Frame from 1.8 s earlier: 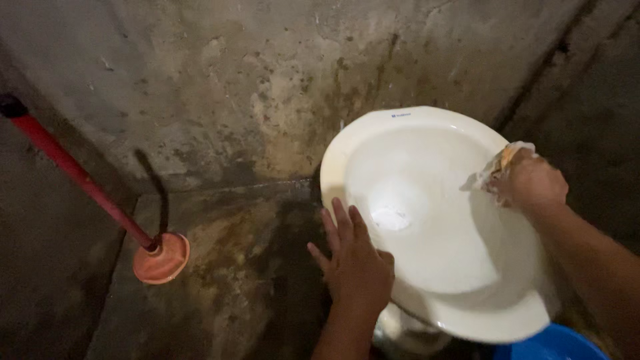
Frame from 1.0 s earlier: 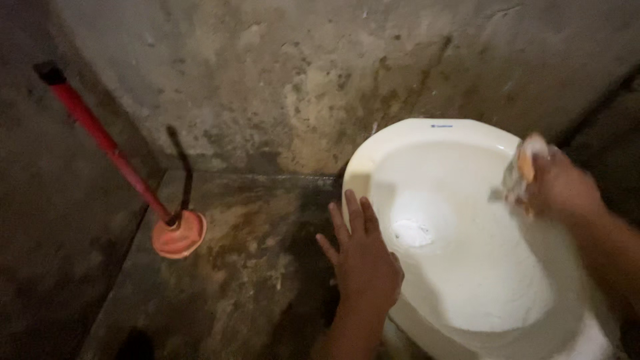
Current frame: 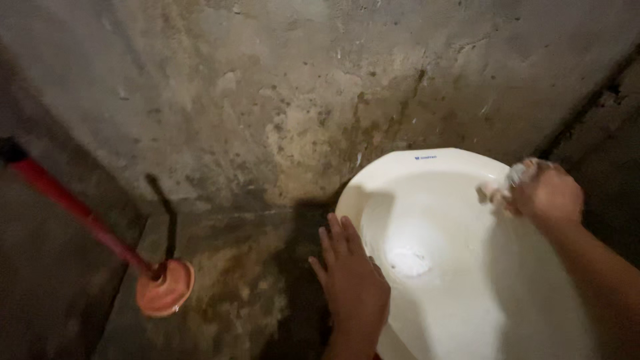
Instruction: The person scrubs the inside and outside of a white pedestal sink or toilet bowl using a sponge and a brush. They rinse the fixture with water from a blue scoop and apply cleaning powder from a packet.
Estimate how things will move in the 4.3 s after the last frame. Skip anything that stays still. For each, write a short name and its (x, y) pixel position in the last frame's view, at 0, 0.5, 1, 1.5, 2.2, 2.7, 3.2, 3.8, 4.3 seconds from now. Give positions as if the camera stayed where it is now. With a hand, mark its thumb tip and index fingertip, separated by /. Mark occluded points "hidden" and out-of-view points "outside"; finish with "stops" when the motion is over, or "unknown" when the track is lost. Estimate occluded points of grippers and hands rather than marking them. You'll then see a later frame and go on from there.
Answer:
orange soapy sponge cloth: (510, 184) (415, 178) (375, 188) outside (375, 277) (345, 204) (318, 220) (337, 280) outside
left hand: (368, 259)/(341, 219) (355, 246)/(334, 206) (349, 218)/(326, 199) (368, 228)/(343, 206) (346, 224)/(329, 202) (305, 235)/(293, 208) (259, 228)/(260, 208) (294, 239)/(311, 228) (365, 244)/(345, 231)
right hand: (514, 176)/(526, 192) (407, 205)/(411, 167) (360, 205)/(389, 181) (427, 338)/(427, 350) (371, 264)/(365, 257) (348, 212)/(349, 201) (311, 237)/(318, 210) (334, 305)/(340, 250) outside

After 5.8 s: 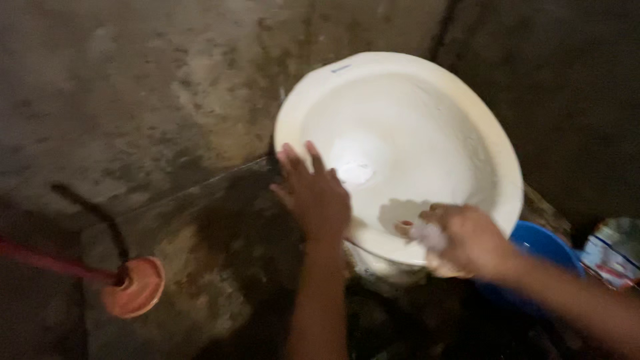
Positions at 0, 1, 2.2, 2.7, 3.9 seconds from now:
orange soapy sponge cloth: (430, 242) (443, 224) (425, 229) (327, 188) (361, 111)
left hand: (331, 167)/(304, 141) (329, 169)/(302, 144) (330, 183)/(299, 151) (312, 161)/(284, 138) (312, 169)/(287, 135)
right hand: (419, 235)/(422, 235) (436, 235)/(430, 230) (414, 227)/(444, 236) (328, 191)/(332, 195) (364, 104)/(365, 102)

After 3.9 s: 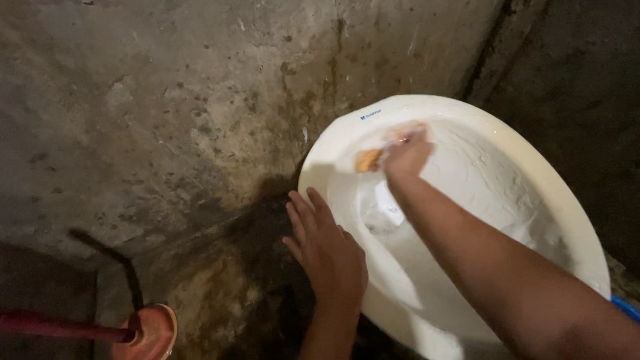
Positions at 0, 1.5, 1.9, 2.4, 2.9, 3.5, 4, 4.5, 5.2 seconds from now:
orange soapy sponge cloth: (386, 150) (360, 240) (430, 158) (450, 210) (407, 186) (435, 211) (363, 190) (368, 233) (422, 210)
left hand: (337, 228)/(309, 190) (334, 219)/(306, 186) (329, 215)/(305, 184) (330, 216)/(307, 185) (330, 220)/(306, 182) (326, 211)/(304, 180) (333, 220)/(309, 185) (330, 213)/(307, 182) (328, 213)/(309, 180)
right hand: (389, 143)/(390, 140) (367, 250)/(364, 244) (435, 167)/(424, 154) (462, 206)/(450, 195) (408, 193)/(405, 187) (456, 226)/(441, 206) (370, 186)/(371, 183) (365, 215)/(364, 219) (431, 217)/(423, 214)

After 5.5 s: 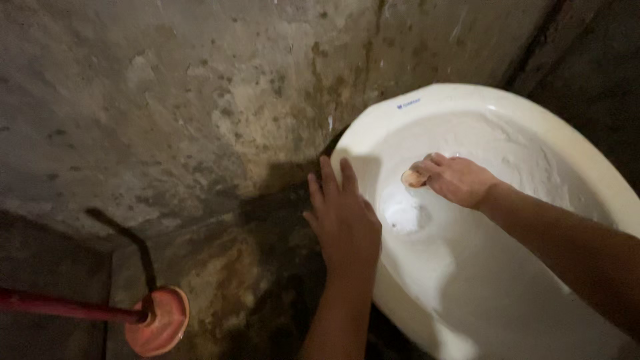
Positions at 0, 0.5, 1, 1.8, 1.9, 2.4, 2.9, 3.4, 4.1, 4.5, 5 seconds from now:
orange soapy sponge cloth: (415, 178) (453, 174) (482, 260) (450, 298) (474, 271) (491, 291) (492, 313) (509, 318) (610, 233) (580, 132) (622, 182)
left hand: (359, 199)/(343, 157) (359, 198)/(340, 156) (359, 195)/(342, 160) (363, 199)/(347, 161) (362, 195)/(348, 159) (370, 195)/(357, 162) (406, 231)/(402, 188) (420, 242)/(412, 200) (418, 249)/(406, 202) (412, 245)/(399, 201) (433, 266)/(402, 206)
right hand: (428, 184)/(420, 169) (475, 199)/(457, 173) (499, 277)/(488, 262) (473, 337)/(433, 300) (492, 271)/(484, 272) (516, 309)/(491, 288) (516, 320)/(466, 300) (530, 327)/(497, 313) (602, 269)/(588, 247) (561, 159)/(574, 139) (611, 228)/(612, 183)

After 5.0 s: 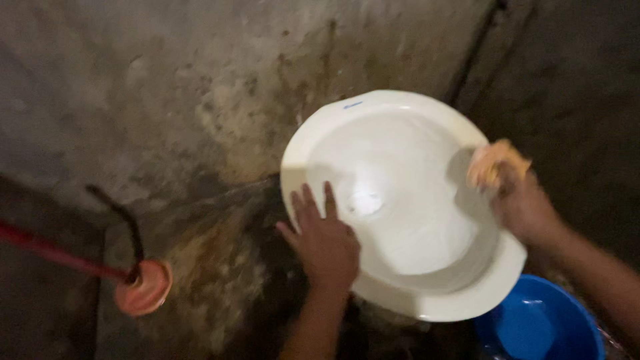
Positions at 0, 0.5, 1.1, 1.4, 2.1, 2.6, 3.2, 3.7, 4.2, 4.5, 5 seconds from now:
orange soapy sponge cloth: (496, 163) (468, 139) (469, 161) (527, 254) outside outside outside stops
left hand: (346, 226)/(323, 180) (350, 252)/(319, 217) (381, 271)/(352, 253) (394, 279)/(365, 257) outside/(391, 333) outside outside outside unknown
right hand: (495, 201)/(499, 166) (472, 178)/(480, 141) (467, 189)/(480, 161) (530, 260)/(516, 248) outside outside outside outside unknown

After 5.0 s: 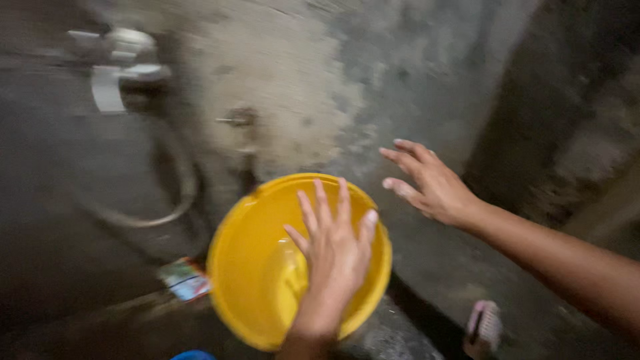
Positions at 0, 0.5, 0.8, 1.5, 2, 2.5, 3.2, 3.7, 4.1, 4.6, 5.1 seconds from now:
pink scrub brush: (482, 328) (482, 328) (455, 299) (458, 213) (481, 121) (170, 170) outside outside outside outside outside
left hand: (371, 217)/(341, 178) (443, 240)/(417, 210) (416, 248)/(393, 223) (436, 234)/(413, 206) (381, 153)/(352, 114) (146, 225)/(100, 201) outside outside outside outside outside
right hand: (388, 184)/(385, 151) (437, 231)/(432, 209) (454, 306)/(431, 285) (436, 220)/(435, 209) (388, 145)/(404, 93) (184, 193)/(178, 124) outside/(32, 344) outside outside outside outside

